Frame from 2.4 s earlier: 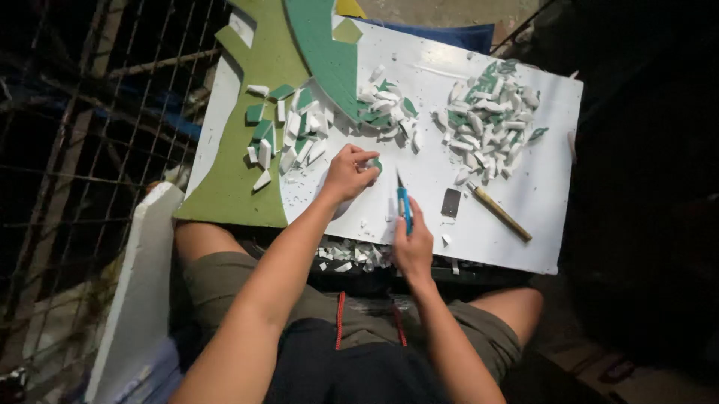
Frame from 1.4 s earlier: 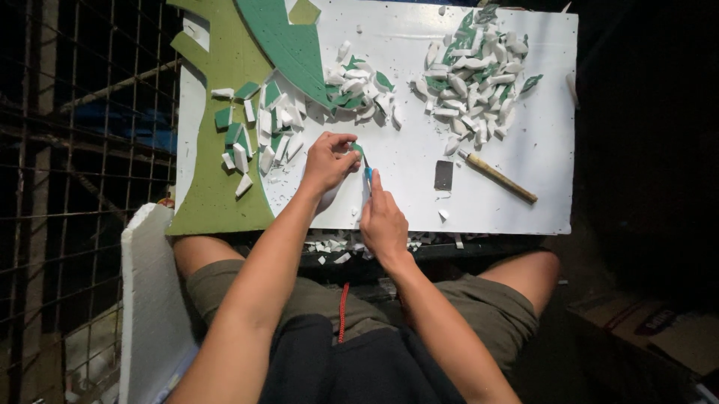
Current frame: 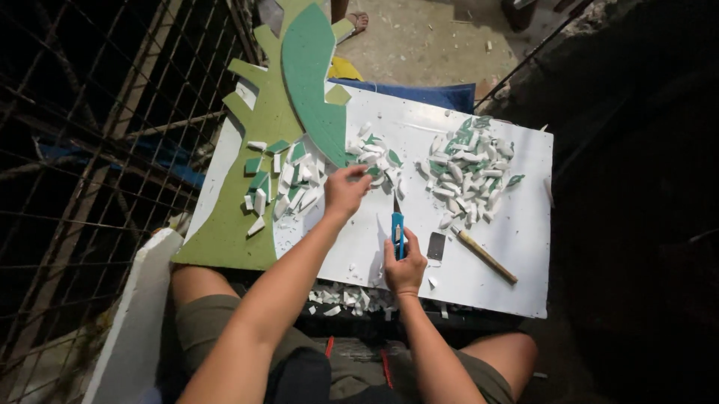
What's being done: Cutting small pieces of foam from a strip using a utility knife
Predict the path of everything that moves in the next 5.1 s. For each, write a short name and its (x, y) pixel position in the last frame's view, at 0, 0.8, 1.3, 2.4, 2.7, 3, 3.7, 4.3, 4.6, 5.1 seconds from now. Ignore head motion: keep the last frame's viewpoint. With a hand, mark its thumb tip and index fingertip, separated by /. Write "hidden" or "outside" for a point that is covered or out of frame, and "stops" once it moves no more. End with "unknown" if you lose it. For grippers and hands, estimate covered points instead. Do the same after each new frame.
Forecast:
blue utility knife: (398, 229) (397, 230) (399, 229) (402, 228) (400, 227) (395, 227) (381, 225) stops
green-and-white diamond-shaped foam piece: hidden (307, 203) (331, 213) (361, 199) (368, 204) stops
left hand: (370, 178)/(366, 167) (310, 213)/(308, 202) (338, 221)/(339, 208) (362, 205)/(358, 183) (368, 208)/(365, 195) stops
right hand: (389, 241)/(401, 229) (387, 243)/(399, 233) (390, 242)/(401, 232) (391, 238)/(401, 229) (392, 239)/(402, 228) (390, 244)/(400, 221) (384, 246)/(385, 218) stops

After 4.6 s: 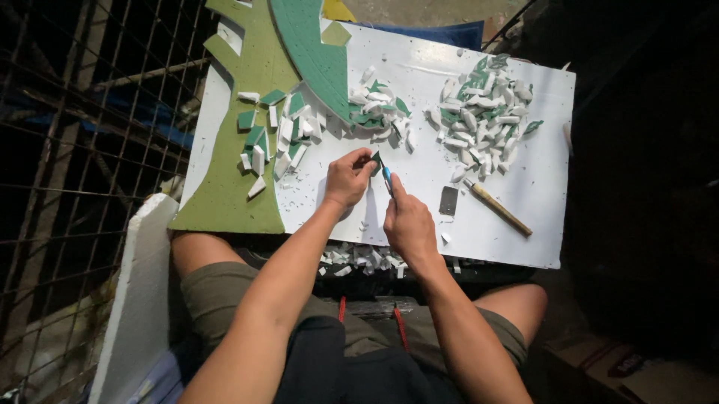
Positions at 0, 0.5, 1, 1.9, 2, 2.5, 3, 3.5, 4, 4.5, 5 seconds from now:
blue utility knife: (388, 180) (388, 180) (387, 183) (386, 185) (386, 185) (384, 182) (394, 192) (391, 191) (387, 189) (408, 197) (397, 160)
right hand: (391, 202)/(390, 175) (391, 202)/(391, 174) (392, 205)/(391, 179) (387, 206)/(389, 181) (387, 207)/(388, 182) (384, 204)/(386, 179) (393, 211)/(399, 188) (392, 206)/(395, 187) (388, 202)/(391, 182) (390, 213)/(400, 203) (381, 175)/(393, 168)

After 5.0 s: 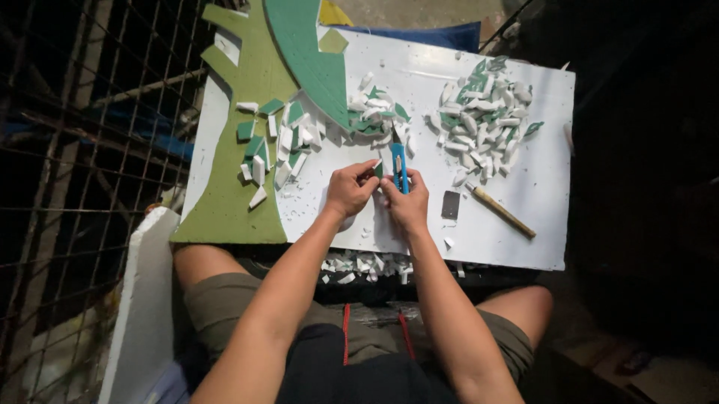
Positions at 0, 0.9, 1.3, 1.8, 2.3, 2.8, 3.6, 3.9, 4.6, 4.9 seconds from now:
blue utility knife: (400, 164) (420, 226) (415, 203) (400, 195) (401, 196) (399, 193) (396, 194) (395, 193) (390, 193) (387, 192)
right hand: (384, 180)/(396, 173) (404, 244)/(410, 241) (413, 218)/(420, 199) (401, 206)/(405, 189) (402, 207)/(406, 189) (400, 203)/(403, 186) (395, 207)/(399, 189) (394, 206)/(398, 188) (394, 194)/(394, 181) (391, 192)/(390, 180)

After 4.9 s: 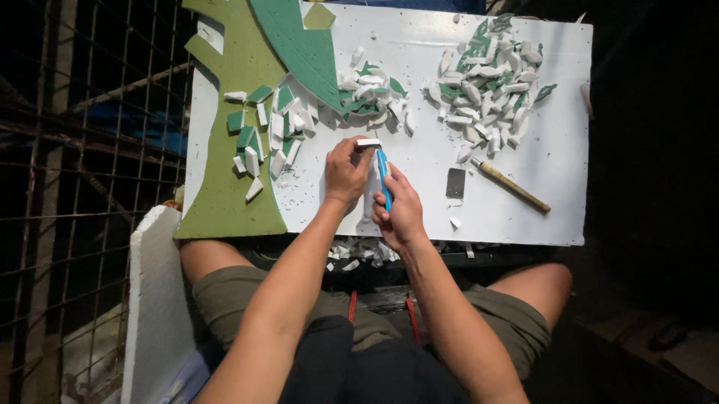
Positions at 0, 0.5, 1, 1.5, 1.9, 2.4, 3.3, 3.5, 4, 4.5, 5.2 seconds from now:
blue utility knife: (383, 175) (383, 173) (382, 172) (402, 152) (406, 146) (412, 151) (390, 185) (390, 183) (388, 182) (397, 188) (386, 183)
green-and-white diamond-shaped foam piece: (368, 144) (369, 144) (363, 144) (375, 156) (385, 160) (384, 153) (388, 151) stops
left hand: (375, 147)/(369, 140) (374, 149)/(369, 143) (372, 150)/(365, 152) (380, 160)/(371, 163) (375, 159)/(376, 155) stops
right hand: (387, 175)/(387, 163) (385, 182)/(389, 166) (383, 183)/(389, 165) (387, 166)/(406, 147) (396, 165)/(408, 139) (404, 169)/(413, 150) (388, 204)/(396, 175) (389, 201)/(395, 172) (388, 200)/(393, 171) (395, 211)/(398, 178) (389, 213)/(383, 181)

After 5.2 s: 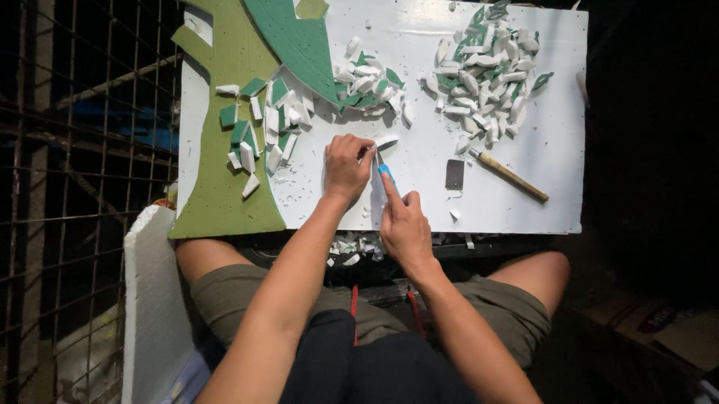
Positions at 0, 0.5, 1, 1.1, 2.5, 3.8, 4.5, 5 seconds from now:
blue utility knife: (386, 176) (390, 176) (413, 141) (417, 139) (420, 143) (412, 186) (406, 176) (397, 178)
green-and-white diamond-shaped foam piece: (386, 141) (386, 142) (387, 156) (387, 161) (387, 159) (381, 147) stops
left hand: (375, 150)/(372, 146) (376, 150)/(372, 147) (381, 159)/(377, 155) (374, 151)/(376, 138) (393, 170)/(384, 160) (385, 151)/(377, 138) (364, 150)/(372, 140) (372, 148)/(376, 143)
right hand: (390, 206)/(383, 174) (393, 210)/(387, 175) (396, 160)/(405, 151) (399, 160)/(407, 153) (397, 162)/(408, 161) (411, 206)/(418, 178) (406, 198)/(410, 169) (402, 201)/(402, 172)

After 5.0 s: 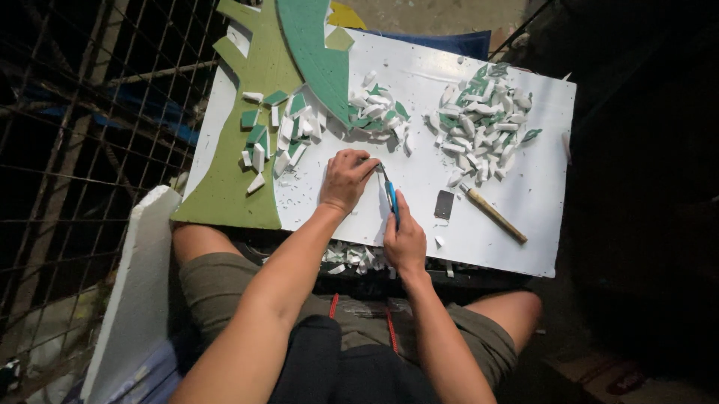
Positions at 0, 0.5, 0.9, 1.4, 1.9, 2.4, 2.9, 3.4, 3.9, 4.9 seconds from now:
blue utility knife: (391, 196) (389, 197) (389, 194) (389, 188) (396, 214) (418, 178) (405, 181) stops
green-and-white diamond-shaped foam piece: (376, 167) (378, 167) (379, 166) (378, 166) (375, 165) (372, 166) (387, 190) (386, 170) (405, 189) hidden
left hand: (373, 168)/(377, 163) (374, 166)/(376, 163) (374, 167)/(377, 164) (374, 166)/(376, 164) (374, 168)/(374, 154) (372, 173)/(371, 161) (384, 196)/(391, 186) (387, 173)/(391, 164) (401, 203)/(409, 191) (303, 162)/(295, 156)
right hand: (392, 218)/(396, 192) (390, 218)/(395, 191) (390, 217)/(396, 190) (390, 208)/(394, 182) (397, 235)/(400, 207) (407, 191)/(420, 185) (398, 190)/(409, 184) (398, 194)/(409, 185) (407, 194)/(420, 183) (403, 193)/(410, 191)

